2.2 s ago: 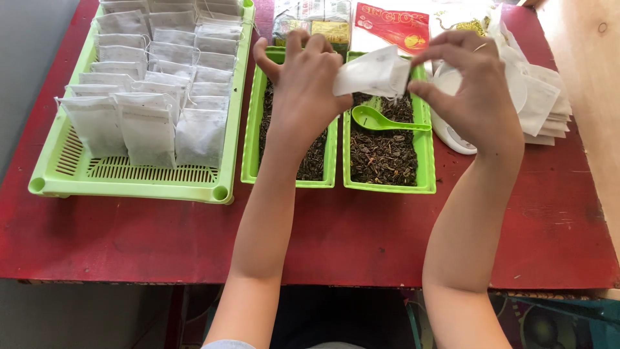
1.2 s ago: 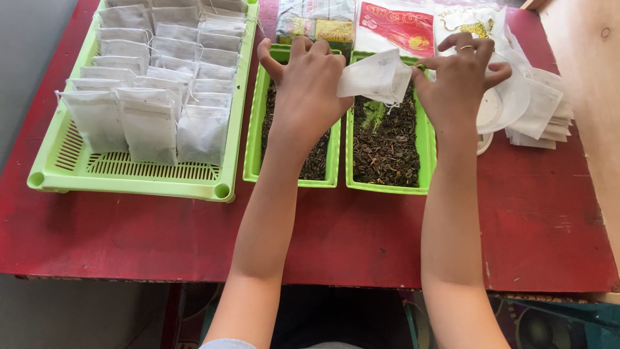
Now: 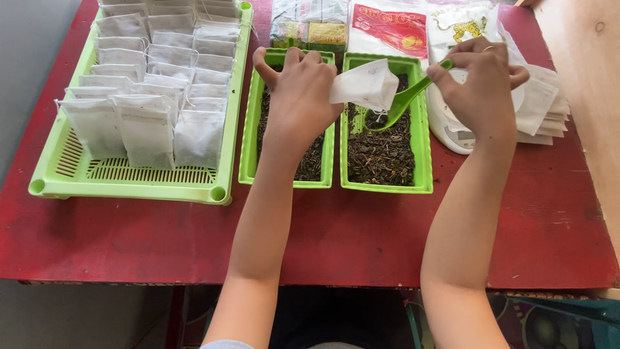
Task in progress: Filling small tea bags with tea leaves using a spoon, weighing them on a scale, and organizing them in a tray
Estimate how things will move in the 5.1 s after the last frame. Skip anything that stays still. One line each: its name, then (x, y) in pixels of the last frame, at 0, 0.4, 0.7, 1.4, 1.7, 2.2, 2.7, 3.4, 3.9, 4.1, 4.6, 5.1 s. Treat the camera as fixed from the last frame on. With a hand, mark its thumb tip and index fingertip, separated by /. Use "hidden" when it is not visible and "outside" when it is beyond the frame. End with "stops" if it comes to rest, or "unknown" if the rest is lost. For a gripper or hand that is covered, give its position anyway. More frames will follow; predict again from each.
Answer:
green plastic spoon: (407, 97) (432, 75) (437, 68) (431, 55) (399, 49) (422, 57) (386, 117) (382, 123) stops
white drawstring tea bag: (364, 85) (355, 91) (359, 91) (363, 81) (350, 75) (344, 61) (350, 60) (378, 54) (388, 57) (391, 51) (393, 50) (384, 60)
left hand: (338, 106)/(333, 92) (328, 108)/(322, 97) (333, 111)/(326, 104) (348, 113)/(330, 114) (350, 99)/(334, 107) (344, 90)/(319, 106) (349, 89)/(324, 98) (388, 100)/(351, 97) (374, 104)/(366, 81) (377, 95)/(365, 75) (371, 98)/(359, 98) (361, 86)/(351, 97)
right hand: (426, 72)/(441, 68) (481, 40)/(483, 53) (495, 30)/(496, 40) (473, 31)/(473, 38) (432, 59)/(429, 44) (457, 28)/(467, 39) (399, 97)/(417, 95) (382, 64)/(384, 68) (411, 47)/(409, 45) (403, 57)/(400, 44) (389, 71)/(395, 60) (373, 88)/(385, 81)

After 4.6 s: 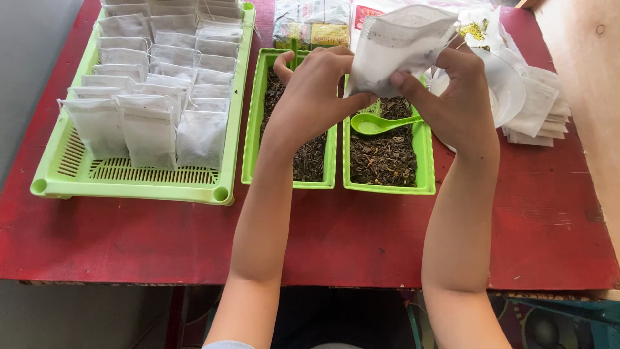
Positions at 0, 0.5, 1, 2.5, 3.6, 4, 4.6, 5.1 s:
white drawstring tea bag: (397, 51) (388, 61) (390, 65) (385, 42) (380, 62) (379, 64) (373, 85) (374, 85)
left hand: (375, 99)/(363, 99) (365, 87)/(355, 97) (386, 94)/(361, 101) (371, 88)/(369, 83) (368, 85)/(361, 89) (371, 73)/(369, 72) (363, 65)/(358, 77) (356, 72)/(354, 75)
right hand: (393, 72)/(398, 61) (377, 89)/(388, 82) (380, 78)/(385, 72) (391, 73)/(390, 64) (391, 63)/(397, 61) (389, 74)/(391, 65) (397, 67)/(402, 60) (402, 72)/(404, 65)

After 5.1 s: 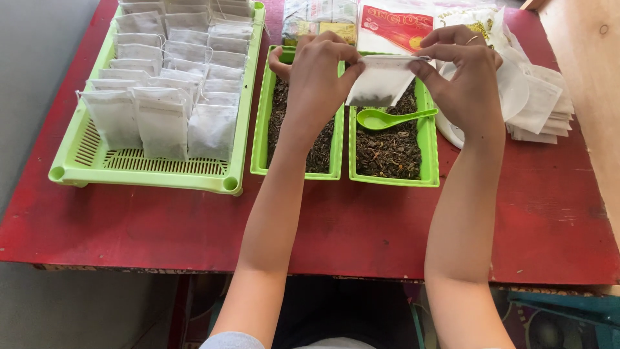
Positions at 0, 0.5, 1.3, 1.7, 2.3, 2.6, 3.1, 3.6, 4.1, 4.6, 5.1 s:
white drawstring tea bag: (381, 80) (385, 71) (495, 73) (490, 76) (490, 76) (490, 76) (498, 73) (508, 58) (404, 20) (211, 97) (208, 140)
left hand: (363, 66)/(362, 69) (365, 57)/(365, 64) (462, 47)/(477, 56) (441, 60)/(456, 59) (450, 68)/(462, 67) (455, 80)/(462, 73) (457, 80)/(468, 74) (463, 65)/(470, 70) (373, 29)/(377, 29) (192, 104)/(194, 105) (183, 141)/(183, 140)
right hand: (408, 66)/(410, 60) (409, 56)/(416, 51) (530, 62)/(539, 58) (541, 83)/(552, 64) (529, 93)/(528, 85) (504, 91)/(503, 90) (498, 89)/(498, 93) (509, 72)/(510, 77) (411, 39)/(418, 11) (229, 102)/(232, 92) (230, 125)/(234, 111)

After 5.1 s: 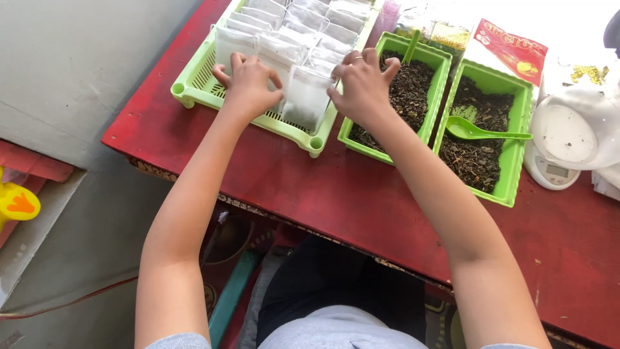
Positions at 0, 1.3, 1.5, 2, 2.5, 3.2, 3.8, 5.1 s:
white drawstring tea bag: hidden outside outside outside (538, 53) (482, 79) (483, 94) (494, 79)
left hand: (282, 94)/(281, 92) (605, 161)/(607, 168) (598, 173)/(600, 170) outside (547, 9)/(552, 16) (499, 73)/(492, 74) (484, 93)/(485, 68) (480, 55)/(483, 54)
right hand: (328, 91)/(334, 80) outside outside outside (584, 37)/(579, 41) (503, 79)/(509, 74) (497, 84)/(515, 93) (522, 70)/(536, 72)

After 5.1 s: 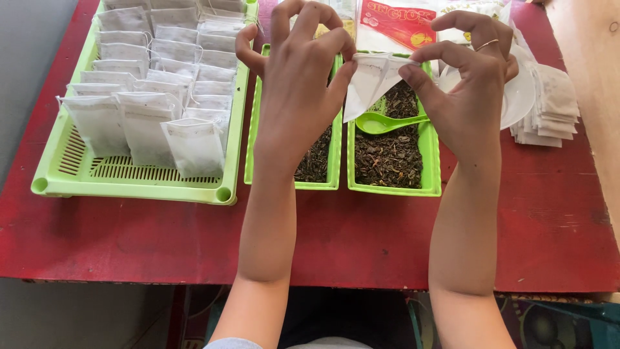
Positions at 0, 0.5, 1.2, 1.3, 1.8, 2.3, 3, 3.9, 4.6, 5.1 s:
white drawstring tea bag: (371, 83) (379, 81) (385, 72) (387, 71) (389, 60) (401, 72) (407, 71) (420, 53) (413, 44) (408, 77)
left hand: (346, 64)/(346, 64) (361, 65)/(358, 43) (375, 65)/(363, 65) (380, 77)/(365, 70) (365, 62)/(355, 66) (414, 111)/(385, 56) (378, 132)/(355, 48) (340, 78)/(346, 75) (369, 38)/(363, 65) (382, 131)/(371, 80)
right hand: (396, 66)/(411, 63) (410, 61)/(415, 60) (397, 65)/(396, 59) (400, 61)/(403, 59) (412, 53)/(416, 58) (429, 53)/(429, 47) (438, 45)/(442, 38) (459, 36)/(470, 21) (449, 36)/(451, 37) (439, 44)/(446, 43)

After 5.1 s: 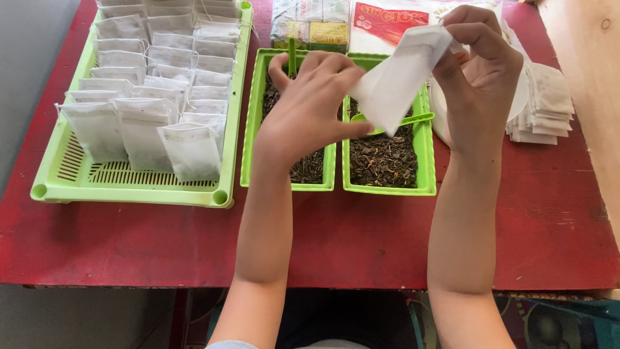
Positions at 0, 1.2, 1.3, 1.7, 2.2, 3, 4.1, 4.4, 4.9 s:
green plastic spoon: (399, 122) (387, 122) (388, 117) (376, 111) (409, 78) (409, 133) (387, 123) (395, 125) (427, 92)
white drawstring tea bag: (399, 78) (353, 84) (354, 84) (357, 87) (358, 90) (359, 90) (361, 95) (360, 98) (344, 98)
left hand: (376, 131)/(364, 82) (331, 102)/(332, 88) (329, 99)/(333, 90) (333, 97)/(337, 92) (331, 99)/(335, 98) (333, 101)/(336, 102) (333, 102)/(338, 107) (325, 105)/(339, 110) (307, 110)/(319, 111)
right hand: (428, 45)/(435, 44) (414, 123)/(415, 120) (414, 120)/(414, 116) (384, 96)/(383, 101) (413, 80)/(416, 75) (427, 133)/(423, 124) (393, 112)/(395, 113) (399, 109)/(405, 111) (459, 64)/(462, 67)

